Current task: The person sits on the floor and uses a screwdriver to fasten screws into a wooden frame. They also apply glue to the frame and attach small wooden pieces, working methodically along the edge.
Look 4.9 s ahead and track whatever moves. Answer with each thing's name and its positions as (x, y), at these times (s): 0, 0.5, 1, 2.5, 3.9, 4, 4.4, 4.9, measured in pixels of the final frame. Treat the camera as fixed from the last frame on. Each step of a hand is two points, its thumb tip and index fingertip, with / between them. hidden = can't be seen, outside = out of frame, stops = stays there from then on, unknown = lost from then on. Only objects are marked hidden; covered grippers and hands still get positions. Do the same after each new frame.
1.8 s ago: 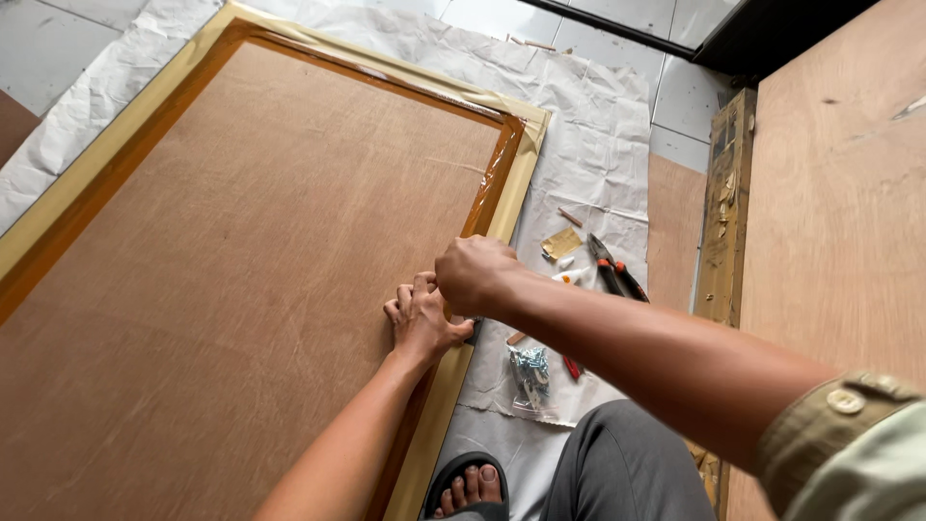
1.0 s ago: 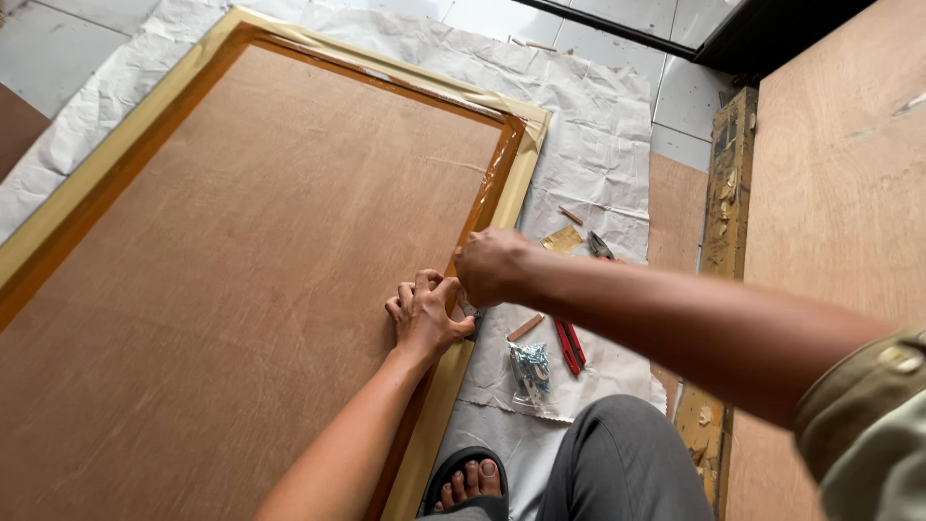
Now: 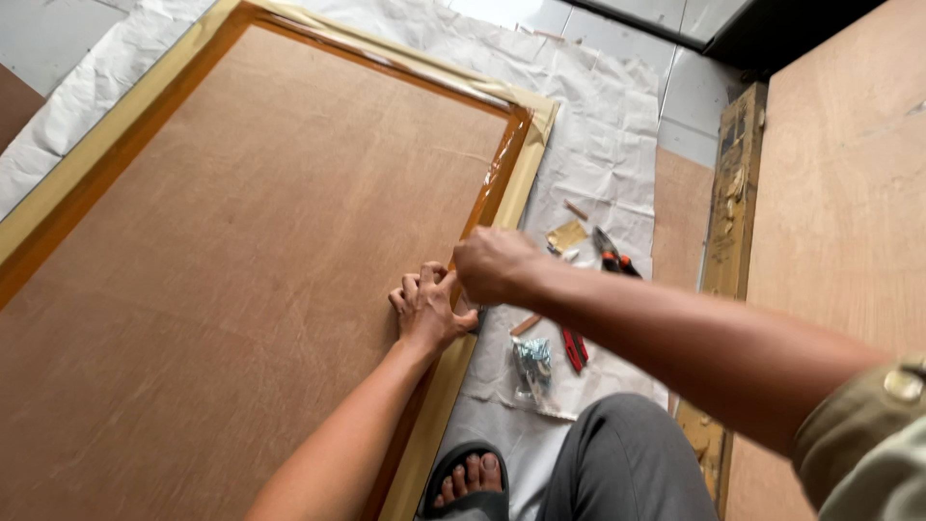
screwdriver with red and clear handle: (469, 300) (472, 297) (462, 288) (439, 297) (473, 294) stops
left hand: (473, 318)/(458, 287) (473, 318)/(460, 287) (468, 277)/(481, 293) (453, 290)/(455, 296) (476, 342)/(480, 314) stops
right hand: (471, 285)/(478, 284) (484, 282)/(490, 288) (478, 326)/(471, 317) (488, 333)/(492, 322) (490, 279)/(499, 294) (478, 275)/(488, 291) (488, 291)/(501, 290) (476, 276)/(489, 282)

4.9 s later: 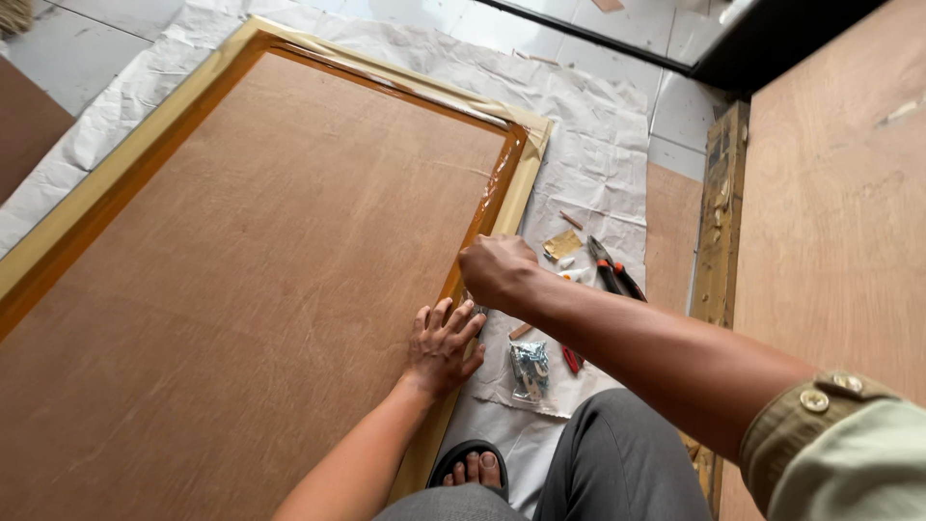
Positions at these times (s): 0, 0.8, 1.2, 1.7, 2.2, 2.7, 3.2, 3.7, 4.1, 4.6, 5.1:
screwdriver with red and clear handle: (475, 301) (485, 300) hidden hidden hidden hidden (576, 293) (549, 303) (571, 292) (572, 298) (549, 320)
clear plastic bag of screws: (530, 370) (530, 370) (530, 370) (530, 370) (530, 370) (530, 370) (530, 370) (558, 364) (571, 334) (570, 334) (561, 331)
left hand: (481, 348)/(483, 318) (480, 353)/(486, 319) (477, 356)/(484, 317) (472, 357)/(491, 317) (479, 355)/(486, 324) (475, 358)/(487, 324) (509, 355)/(505, 332) (519, 389)/(535, 340) (537, 333)/(532, 328) (541, 362)/(541, 327) (540, 350)/(535, 321)
right hand: (478, 283)/(490, 288) (476, 278)/(479, 278) (473, 273)/(477, 286) (481, 280)/(488, 289) (478, 275)/(483, 279) (470, 279)/(478, 287) (550, 333)/(556, 321) (539, 343)/(546, 336) (553, 329)/(552, 316) (557, 336)/(553, 325) (565, 343)/(564, 339)

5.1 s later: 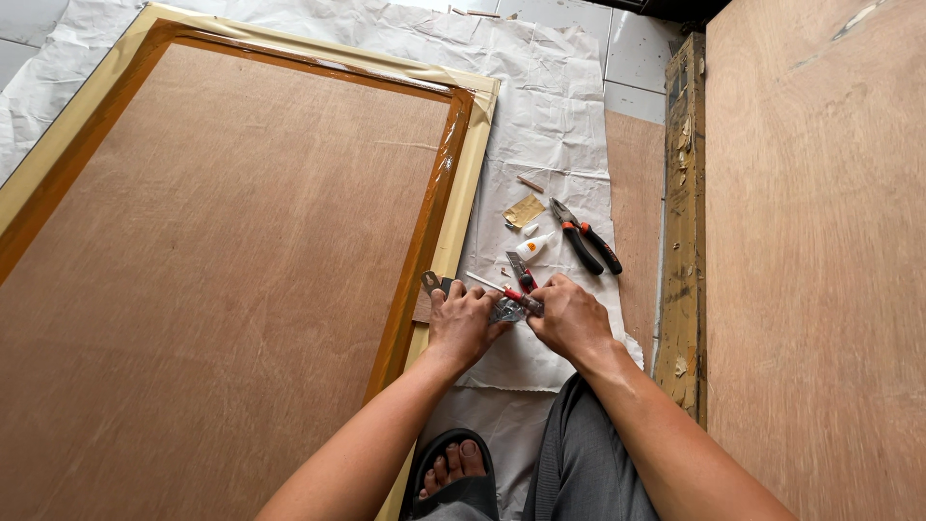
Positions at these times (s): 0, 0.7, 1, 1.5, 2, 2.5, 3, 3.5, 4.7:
screwdriver with red and clear handle: (512, 294) (512, 291) (509, 285) (536, 255) (449, 250) (456, 254) (472, 257) (465, 257) (450, 261)
left hand: (508, 326)/(499, 297) (502, 328)/(492, 306) (503, 327)/(492, 304) (485, 304)/(490, 273) (426, 287)/(431, 283) (444, 275)/(441, 267) (434, 287)/(437, 283) (437, 286)/(439, 282) (424, 289)/(440, 285)
right hand: (532, 316)/(530, 312) (521, 313)/(526, 311) (515, 309)/(519, 307) (513, 284)/(521, 286) (442, 284)/(448, 286) (443, 279)/(450, 278) (499, 258)/(482, 243) (492, 255)/(472, 244) (466, 259)/(463, 257)

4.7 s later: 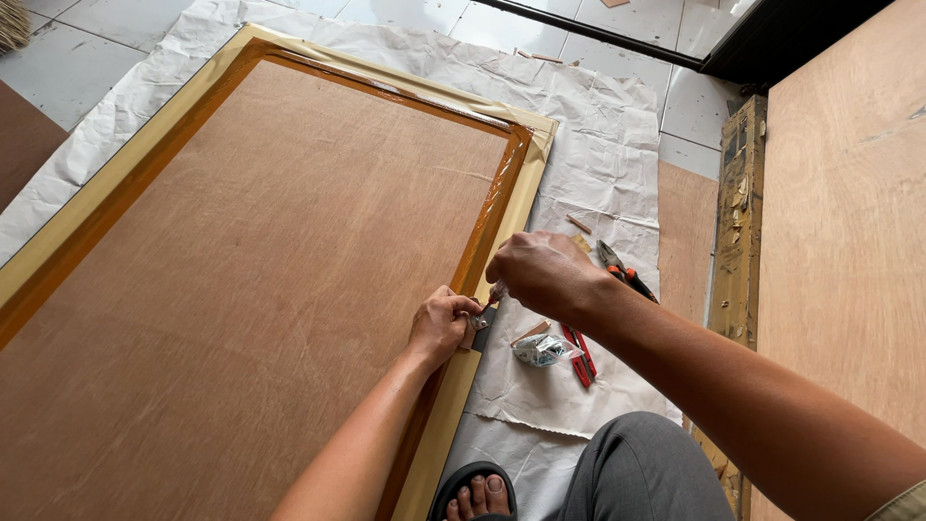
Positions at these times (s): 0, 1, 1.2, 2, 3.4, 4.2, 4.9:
screwdriver with red and clear handle: (498, 292) (487, 318) (475, 324) (483, 299) (473, 318) (471, 314) hidden
left hand: (463, 316)/(479, 313) (449, 337)/(467, 309) (448, 339)/(467, 319) (450, 340)/(472, 331) stops
right hand: (513, 292)/(511, 291) (500, 314)/(463, 275) (492, 307)/(512, 316) (478, 292)/(504, 288) (473, 296)/(486, 307) (493, 299)/(497, 310) (474, 317)/(484, 316)

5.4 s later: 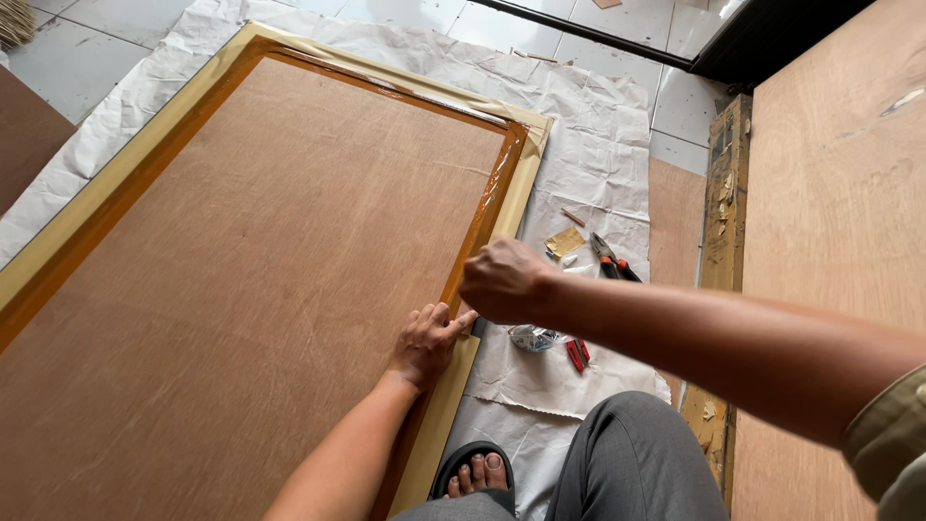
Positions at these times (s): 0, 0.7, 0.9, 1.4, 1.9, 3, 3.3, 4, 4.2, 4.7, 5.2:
right hand: (482, 288)/(496, 298) (475, 269)/(488, 278) (498, 272)/(497, 285) (487, 277)/(477, 276) (465, 294)/(469, 261) (476, 277)/(464, 270) stops

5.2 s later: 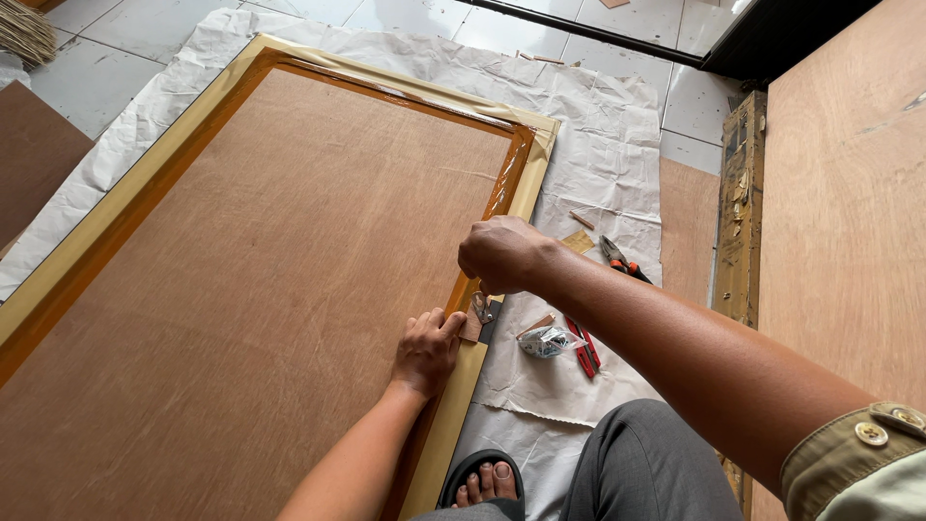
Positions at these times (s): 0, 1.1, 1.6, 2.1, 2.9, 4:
right hand: (484, 286)/(474, 277) (484, 285)/(475, 279) (478, 283)/(485, 283) (493, 300)/(500, 309) (476, 285)/(479, 293) (482, 290)/(491, 284)

